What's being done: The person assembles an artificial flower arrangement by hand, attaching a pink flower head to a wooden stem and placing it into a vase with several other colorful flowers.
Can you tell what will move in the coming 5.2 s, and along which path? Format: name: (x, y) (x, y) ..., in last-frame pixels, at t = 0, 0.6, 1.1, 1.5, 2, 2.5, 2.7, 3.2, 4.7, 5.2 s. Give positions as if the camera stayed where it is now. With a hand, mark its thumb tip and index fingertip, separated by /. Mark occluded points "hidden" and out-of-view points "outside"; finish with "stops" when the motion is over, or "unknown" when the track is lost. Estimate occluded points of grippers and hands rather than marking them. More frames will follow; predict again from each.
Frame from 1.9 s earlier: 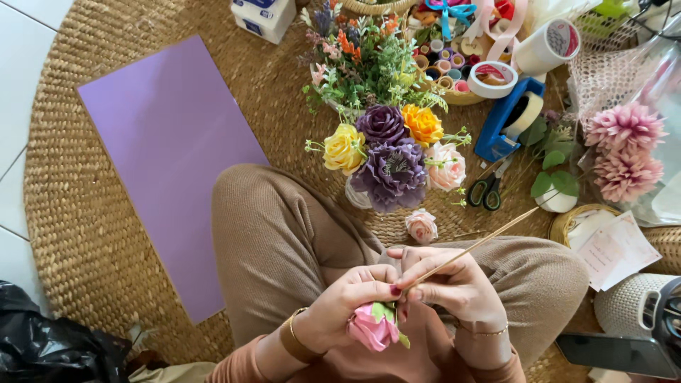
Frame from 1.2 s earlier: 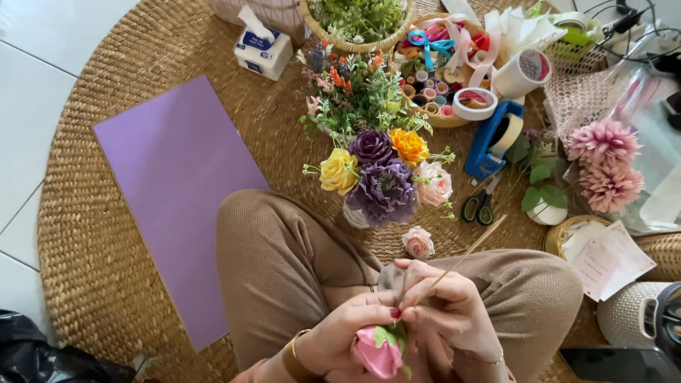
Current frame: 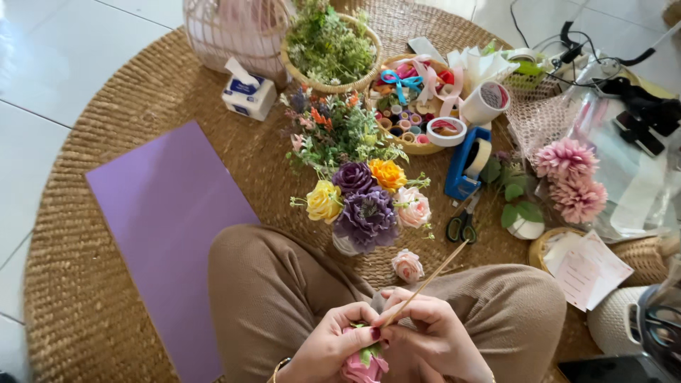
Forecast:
pink artificial rose on a wooden stem: (365, 363) (364, 372) (353, 376) (355, 335) (348, 366) (358, 358) (357, 375) (357, 371) (358, 369) (352, 367)
left hand: (379, 341)/(379, 337) (379, 347)/(375, 343) (378, 360)/(384, 366) (370, 342)/(370, 313) (362, 345)/(365, 340) (378, 372)/(380, 369) (372, 357)/(375, 365) (377, 348)/(377, 357) (379, 347)/(387, 351) (376, 344)/(378, 345)
right hand: (383, 338)/(378, 336) (384, 345)/(381, 340) (385, 357)/(379, 355) (371, 331)/(372, 332) (365, 344)/(358, 336) (385, 376)/(378, 366) (380, 362)/(374, 355) (379, 351)/(376, 350) (392, 339)/(386, 341) (384, 332)/(371, 337)

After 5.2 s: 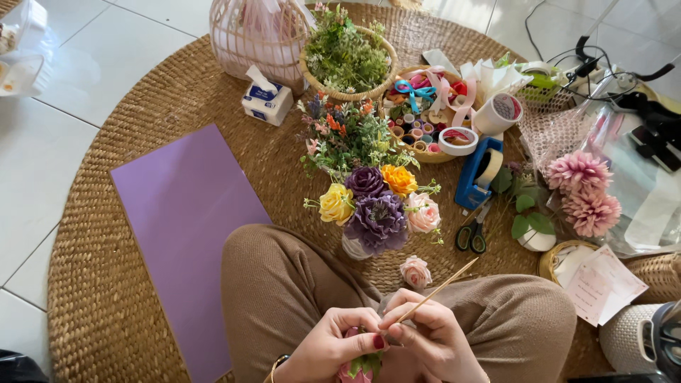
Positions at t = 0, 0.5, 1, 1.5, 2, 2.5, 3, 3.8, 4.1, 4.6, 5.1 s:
pink artificial rose on a wooden stem: (360, 366) (357, 366) (354, 361) (347, 373) outside outside outside outside (345, 362) (347, 351) (347, 352)
left hand: (384, 346)/(386, 348) (382, 345)/(385, 347) (378, 345)/(381, 349) (375, 354)/(377, 358) outside outside outside outside (363, 341)/(366, 342) stops
right hand: (393, 333)/(379, 337) (403, 331)/(388, 325) (408, 332)/(391, 324) (391, 341)/(381, 330) outside/(352, 381) outside outside outside (345, 319)/(342, 321) (353, 311)/(348, 312) (353, 313)/(348, 313)

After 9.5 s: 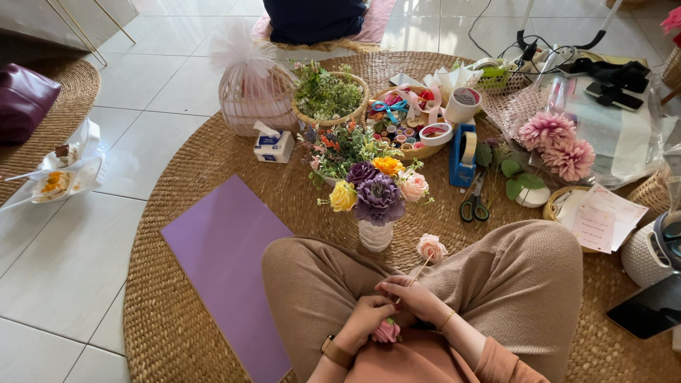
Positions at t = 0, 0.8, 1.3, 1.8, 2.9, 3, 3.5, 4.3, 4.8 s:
left hand: (397, 313)/(399, 316) (397, 309)/(396, 313) (397, 311)/(398, 313) (396, 310)/(397, 313) (399, 307)/(396, 311) (399, 307)/(399, 309) (399, 308)/(399, 310) (387, 299)/(399, 288) (388, 299)/(399, 292)
right hand: (382, 290)/(379, 292) (385, 286)/(378, 292) (386, 286)/(378, 293) (387, 284)/(379, 291) (410, 257)/(422, 238) (441, 235)/(468, 211) (402, 265)/(393, 246) (376, 301)/(370, 302) (376, 301)/(370, 303)

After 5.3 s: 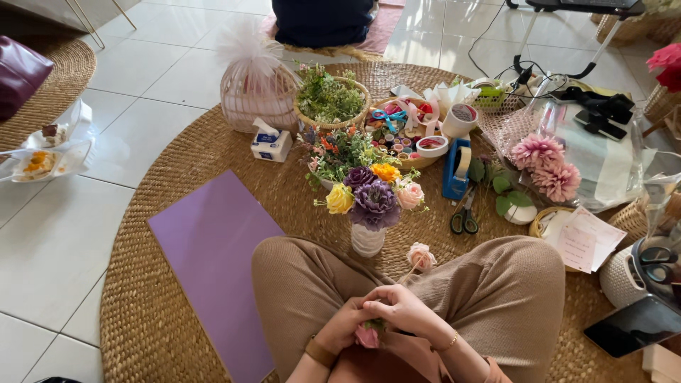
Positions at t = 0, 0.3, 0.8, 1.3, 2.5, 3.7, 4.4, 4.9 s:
left hand: (383, 315)/(392, 310) (383, 316)/(392, 307) (384, 318)/(392, 312) (329, 307)/(339, 309) (386, 321)/(389, 322) (387, 319)/(392, 322) stops
right hand: (367, 311)/(362, 316) (366, 313)/(361, 315) (367, 316)/(361, 318) (306, 330)/(282, 279) (309, 281)/(312, 238) (362, 217)/(394, 160) (416, 202)/(409, 185) (469, 340)/(428, 325)

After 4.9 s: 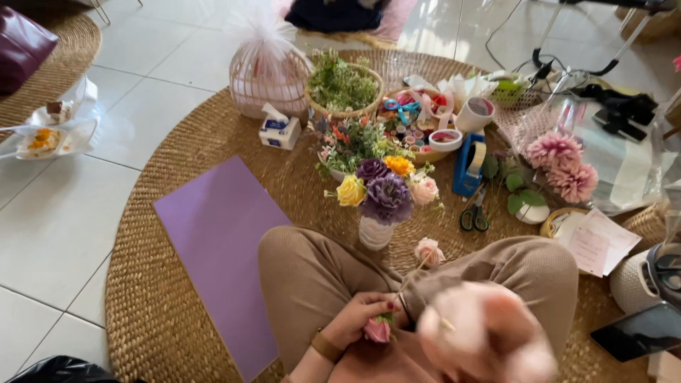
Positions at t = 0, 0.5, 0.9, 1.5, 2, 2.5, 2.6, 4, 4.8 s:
pink artificial rose on a wooden stem: (378, 329) (378, 331) (382, 333) (426, 298) (444, 272) (440, 274) (438, 276) (428, 281) (420, 262)
left hand: (395, 311)/(399, 314) (395, 314)/(401, 314) (397, 312)/(400, 316) (449, 285)/(445, 287) (452, 256)/(453, 258) (447, 258)/(446, 261) (443, 259)/(442, 261) (434, 264)/(432, 265) (419, 243)/(421, 241)
right hand: (505, 350)/(459, 331) outside/(552, 232) (441, 295)/(431, 294) (478, 274)/(447, 251) (467, 189)/(471, 196) (471, 181)/(473, 186) (471, 184)/(474, 188) (468, 195)/(470, 199) (488, 172)/(484, 166)

